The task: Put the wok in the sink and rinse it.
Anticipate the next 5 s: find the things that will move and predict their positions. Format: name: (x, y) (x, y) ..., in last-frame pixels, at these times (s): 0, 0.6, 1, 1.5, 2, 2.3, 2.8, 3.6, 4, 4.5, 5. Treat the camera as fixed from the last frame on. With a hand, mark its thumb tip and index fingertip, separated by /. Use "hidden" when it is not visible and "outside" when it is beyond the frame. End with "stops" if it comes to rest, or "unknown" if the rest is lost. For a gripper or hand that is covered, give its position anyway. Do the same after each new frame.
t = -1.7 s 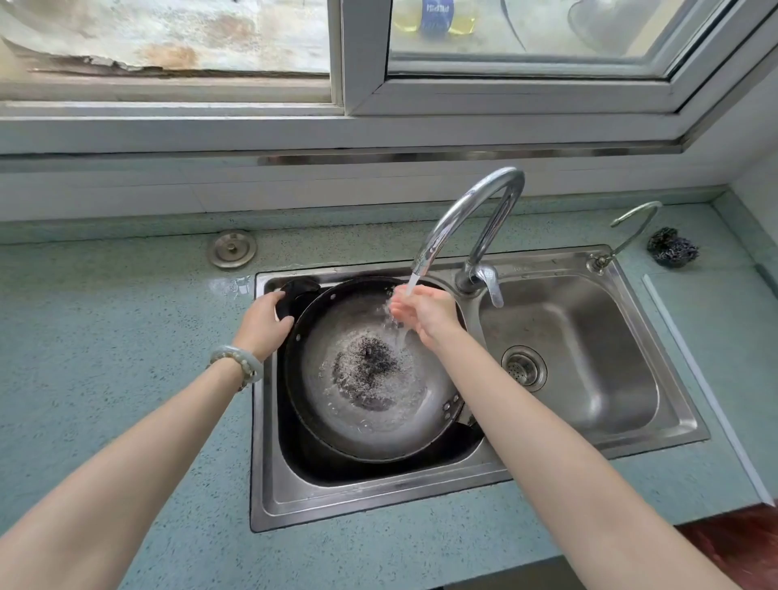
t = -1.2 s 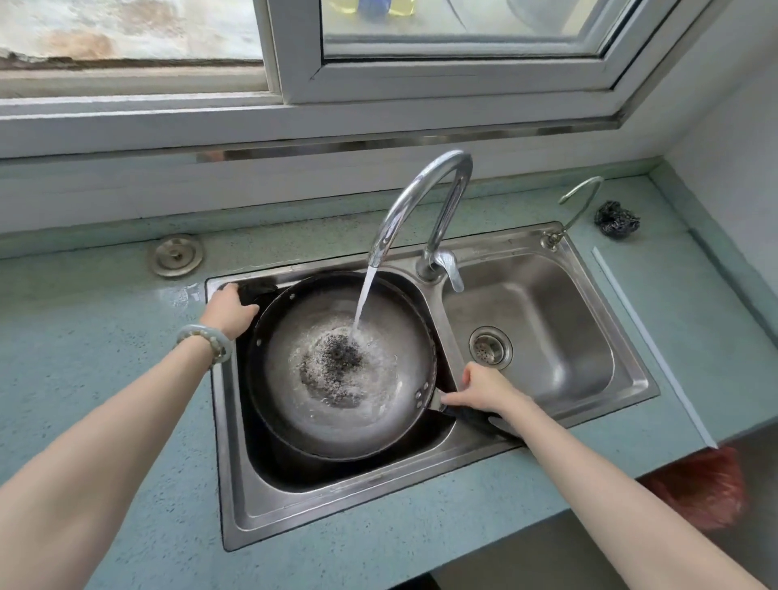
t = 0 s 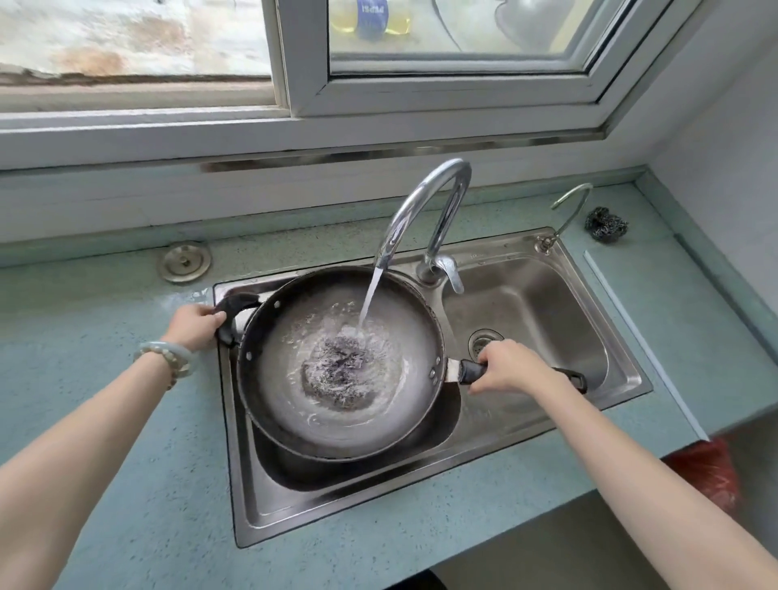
black wok with two handles: (340, 362) (348, 357) (338, 391) (347, 361) (340, 383) (347, 367) (343, 377) (342, 362) (344, 393) (351, 355) (352, 392)
left hand: (219, 317)/(224, 329) (220, 298)/(222, 285) (203, 337)/(205, 345) (213, 320)/(223, 321) (210, 333)/(215, 338) (213, 337)/(215, 338) (219, 314)/(220, 307) (210, 322)/(216, 313) (210, 347)/(207, 354) (215, 321)/(218, 313) (224, 339)/(220, 349)
right hand: (472, 391)/(491, 382) (463, 410)/(475, 405) (466, 414)/(488, 400) (466, 393)/(481, 386) (465, 407)/(487, 393) (475, 379)/(488, 366) (462, 413)/(479, 406) (460, 396)/(472, 387) (471, 405)/(485, 388) (476, 383)/(482, 374) (485, 403)/(490, 391)

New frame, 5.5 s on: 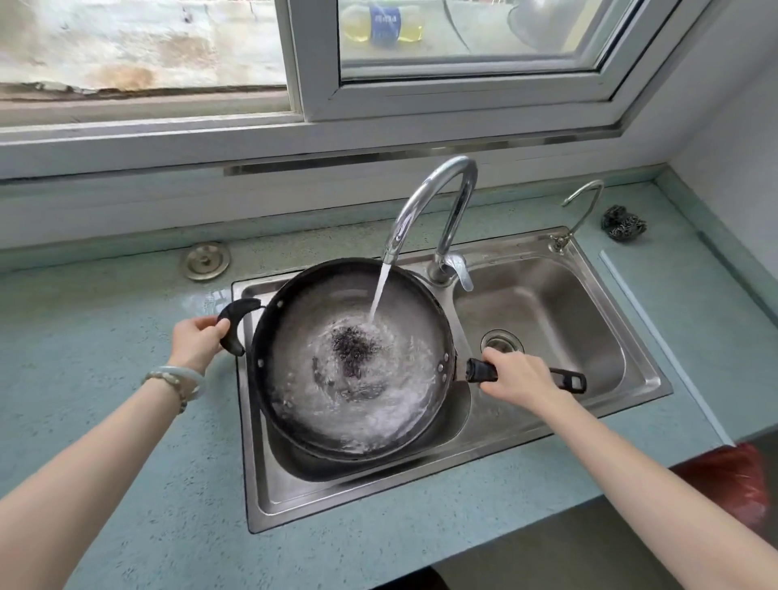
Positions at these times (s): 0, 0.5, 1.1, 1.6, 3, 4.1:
black wok with two handles: (351, 359) (357, 391) (352, 365) (365, 370) (357, 332) (381, 349)
left hand: (226, 323)/(228, 320) (243, 323)/(235, 328) (251, 291)/(244, 299) (264, 303)/(267, 324) (254, 283)/(247, 317) (284, 287)/(268, 323)
right hand: (486, 383)/(488, 366) (485, 414)/(486, 403) (477, 411)/(487, 404) (484, 438)/(489, 438) (474, 370)/(475, 364) (502, 396)/(504, 388)

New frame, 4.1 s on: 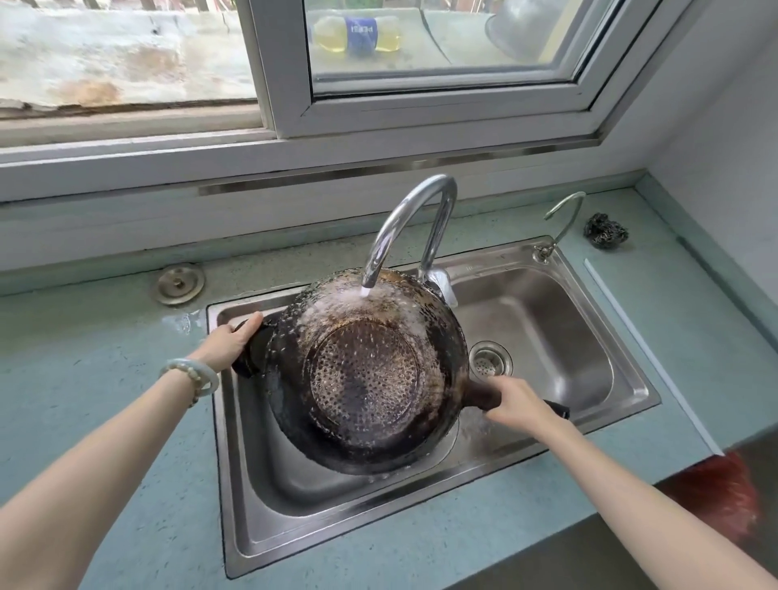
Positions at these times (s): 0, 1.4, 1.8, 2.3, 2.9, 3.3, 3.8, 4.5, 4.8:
black wok with two handles: (365, 371) (345, 384) (356, 373) (336, 371) (353, 372) (348, 348) (355, 337) (350, 333) (323, 325)
left hand: (260, 311)/(245, 348) (222, 341)/(218, 360) (229, 340)/(236, 346) (205, 340)/(215, 341) (225, 352)/(219, 362) (227, 338)/(227, 363) (239, 313)/(238, 322) (231, 308)/(230, 319) (200, 318)/(196, 328)
right hand: (490, 415)/(492, 407) (478, 415)/(481, 414) (488, 394)/(488, 388) (467, 391)/(466, 387) (477, 407)/(481, 404) (464, 411)/(463, 408) (469, 397)/(467, 396) (468, 385)/(464, 387) (448, 366)/(452, 368)

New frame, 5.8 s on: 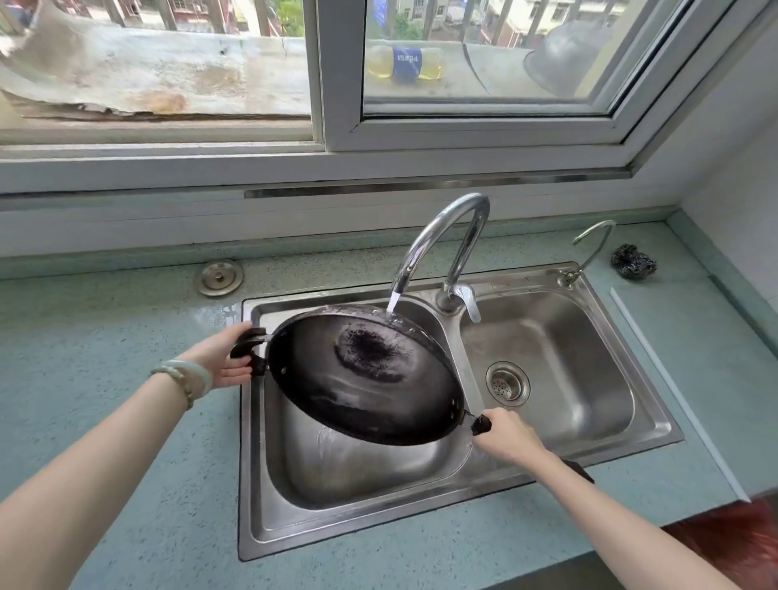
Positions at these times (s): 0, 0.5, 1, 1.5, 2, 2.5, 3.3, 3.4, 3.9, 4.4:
black wok with two handles: (365, 375) (368, 389) (361, 389) (358, 390) (358, 389) (358, 389) (358, 389) (358, 389) (358, 389) (361, 381)
left hand: (256, 323)/(251, 340) (262, 331)/(259, 329) (275, 334)/(259, 318) (276, 335)/(260, 327) (275, 341)/(256, 316) (280, 350)/(265, 317) (277, 342)/(261, 316) (279, 337)/(260, 315) (277, 328)/(255, 327) (275, 315)/(258, 319)
right hand: (481, 441)/(482, 441) (491, 458)/(495, 457) (474, 445)/(475, 434) (462, 444)/(468, 431) (455, 445)/(465, 424) (467, 341)/(480, 295) (466, 406)/(477, 389) (467, 436)/(485, 424) (462, 449)/(484, 432) (475, 434)/(491, 429)

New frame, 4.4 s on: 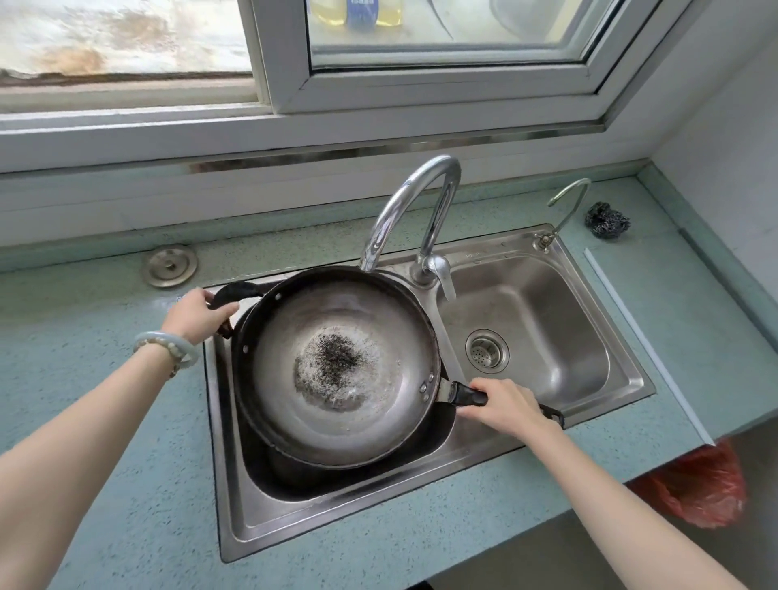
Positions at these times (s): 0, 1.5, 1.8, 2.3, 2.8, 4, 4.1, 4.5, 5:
black wok with two handles: (337, 366) (323, 384) (329, 358) (326, 391) (336, 348) (331, 367) (329, 365) (324, 356) (335, 343)
left hand: (237, 304)/(219, 310) (180, 343)/(180, 360) (186, 303)/(184, 307) (181, 331)/(179, 347) (193, 338)/(178, 322) (179, 404)/(156, 394) (173, 405)/(150, 393) (152, 408)/(113, 402) (145, 390)/(106, 377)
right hand: (457, 409)/(473, 402) (469, 389)/(475, 369) (464, 399)/(464, 375) (476, 405)/(477, 382) (484, 374)/(483, 353) (476, 424)/(482, 422) (472, 421)/(483, 422) (481, 394)/(492, 399) (511, 393)/(526, 409)

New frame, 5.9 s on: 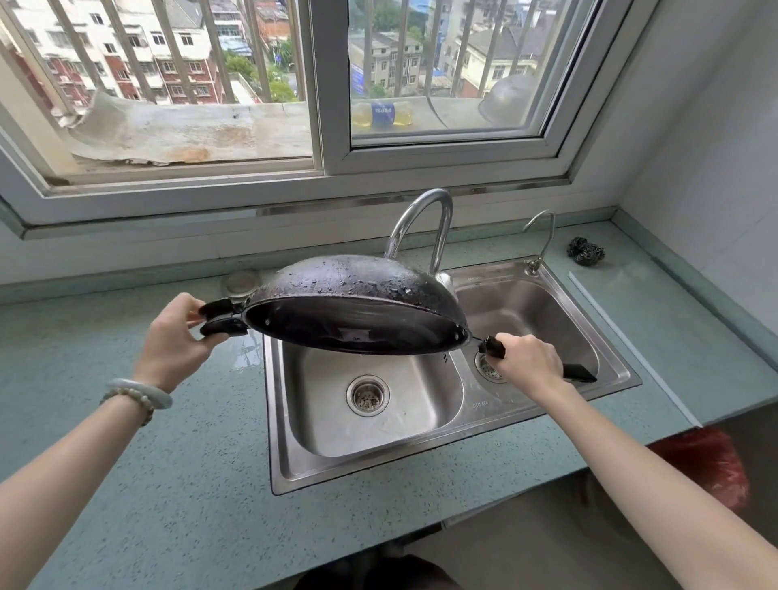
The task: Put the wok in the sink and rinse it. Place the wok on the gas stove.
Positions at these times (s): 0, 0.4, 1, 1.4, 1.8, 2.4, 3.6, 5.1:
black wok with two handles: (355, 305) (355, 322) (355, 329) (354, 350) (354, 352) (350, 337) (350, 354) (243, 390)
left hand: (226, 340)/(211, 317) (229, 356)/(212, 338) (229, 369)/(214, 350) (232, 388)/(218, 371) (234, 397)/(218, 379) (227, 386)/(208, 370) (227, 390)/(214, 371) (69, 355)/(83, 352)
right hand: (491, 350)/(504, 359) (483, 359)/(496, 366) (485, 358)/(496, 364) (480, 376)/(491, 381) (481, 373)/(490, 375) (478, 365)/(493, 365) (476, 377)/(485, 376) (398, 422)/(406, 417)

